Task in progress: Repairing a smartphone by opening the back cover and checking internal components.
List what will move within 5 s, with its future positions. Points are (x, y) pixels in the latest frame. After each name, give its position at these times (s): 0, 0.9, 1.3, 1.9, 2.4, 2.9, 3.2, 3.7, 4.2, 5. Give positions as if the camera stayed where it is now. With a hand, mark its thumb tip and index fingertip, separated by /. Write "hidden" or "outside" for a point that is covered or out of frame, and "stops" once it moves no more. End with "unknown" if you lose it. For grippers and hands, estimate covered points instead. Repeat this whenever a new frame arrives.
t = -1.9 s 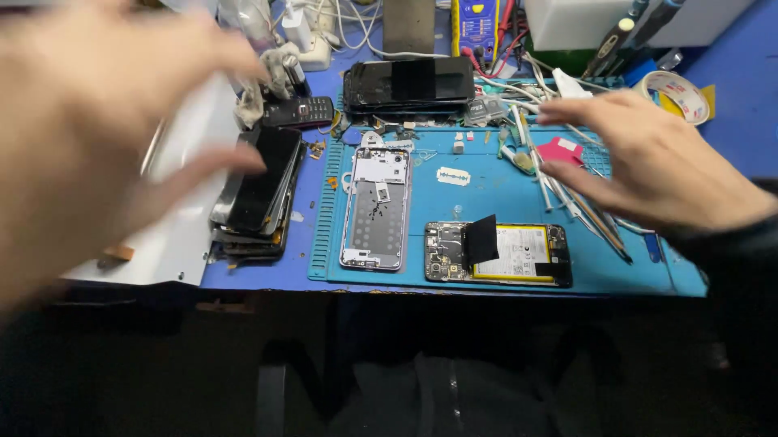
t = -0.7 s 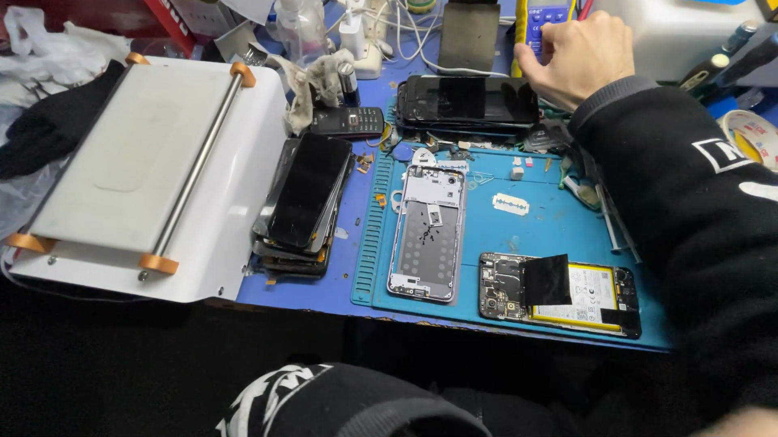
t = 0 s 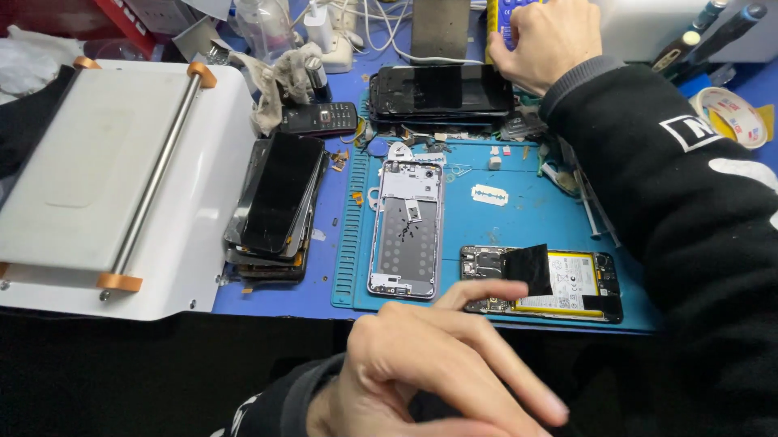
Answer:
black tweezers: hidden hidden (723, 241) (715, 238) (710, 231) outside (703, 214) (696, 248) stops
left hand: outside (526, 331)/(513, 223) (563, 330)/(552, 208) (575, 327)/(568, 212) (588, 324)/(580, 225) (583, 321)/(577, 237) (583, 321)/(577, 239) (584, 321)/(578, 241) (582, 322)/(577, 245) (584, 322)/(581, 247)

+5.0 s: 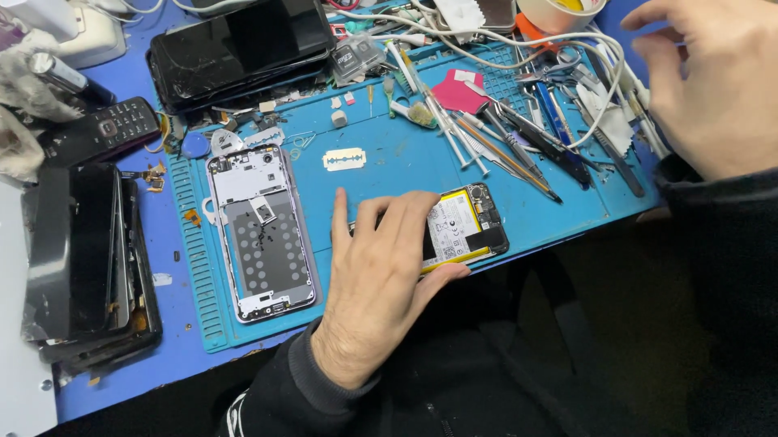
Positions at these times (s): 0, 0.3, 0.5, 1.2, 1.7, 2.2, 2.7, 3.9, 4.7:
opened smartphone with yellow-edged battery: (439, 229) (438, 229) (445, 229) (444, 228) (437, 230) (437, 235) (436, 237) (427, 237) (456, 217)
white charging cable: (626, 79) (626, 79) (626, 79) (635, 73) (613, 63) (608, 55) (627, 18) (526, 103) (586, 128)
left hand: (460, 272)/(432, 195) (463, 271)/(432, 195) (467, 273)/(436, 197) (466, 271)/(435, 195) (463, 274)/(431, 194) (461, 278)/(429, 197) (459, 279)/(427, 198) (486, 267)/(461, 170) (514, 255)/(512, 122)
right hand: (658, 41)/(646, 33) (649, 76)/(662, 44) (594, 129)/(605, 102) (652, 101)/(663, 85) (649, 104)/(659, 94) (653, 101)/(654, 104) (680, 57)/(682, 44) (531, 179)/(502, 164) (603, 148)/(563, 121)

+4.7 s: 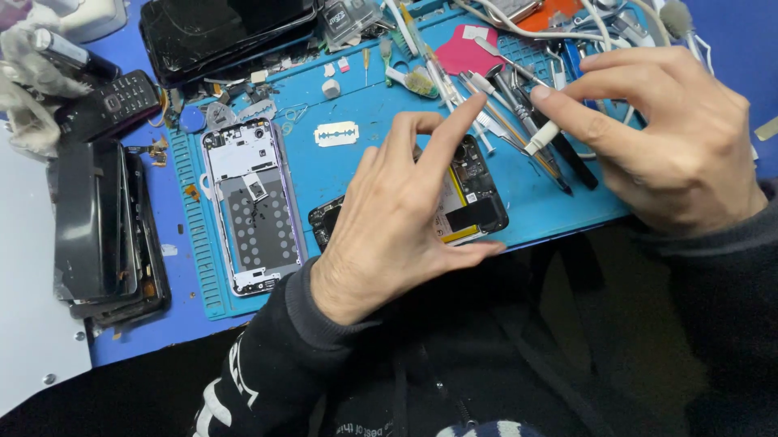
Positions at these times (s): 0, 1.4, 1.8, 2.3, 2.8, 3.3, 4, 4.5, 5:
opened smartphone with yellow-edged battery: (413, 204) (398, 176) (399, 178) (394, 182) (393, 183) (366, 209) (362, 180) (347, 163) (355, 151)
white charging cable: (571, 103) (556, 87) (552, 83) (549, 71) (559, 59) (497, 20) stops
left hand: (482, 243)/(473, 99) (470, 211)/(447, 69) (477, 192)/(443, 67) (477, 198)/(438, 72) (467, 199)/(413, 55) (357, 273)/(258, 172) (277, 226)/(229, 180) (275, 211)/(218, 164) (359, 275)/(357, 260)
right hand: (595, 125)/(542, 95) (584, 105)/(518, 97) (581, 119)/(509, 98) (550, 127)/(497, 98) (500, 166)/(447, 146) (469, 156)/(441, 147) (464, 128)/(455, 111) (450, 113)/(425, 88) (448, 114)/(414, 77)

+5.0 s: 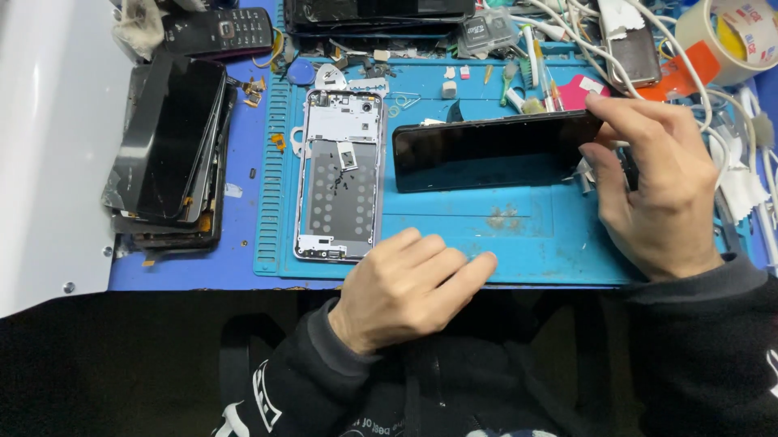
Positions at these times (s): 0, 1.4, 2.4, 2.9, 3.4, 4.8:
left hand: (462, 264)/(475, 248) (484, 261)/(477, 251) (476, 249)/(470, 231) (464, 233)/(439, 208) (462, 237)/(441, 225) (466, 243)/(452, 234)
right hand: (594, 145)/(598, 100) (591, 152)/(597, 105) (588, 154)/(591, 100) (587, 153)/(594, 102) (588, 151)/(594, 103) (583, 161)/(592, 105)

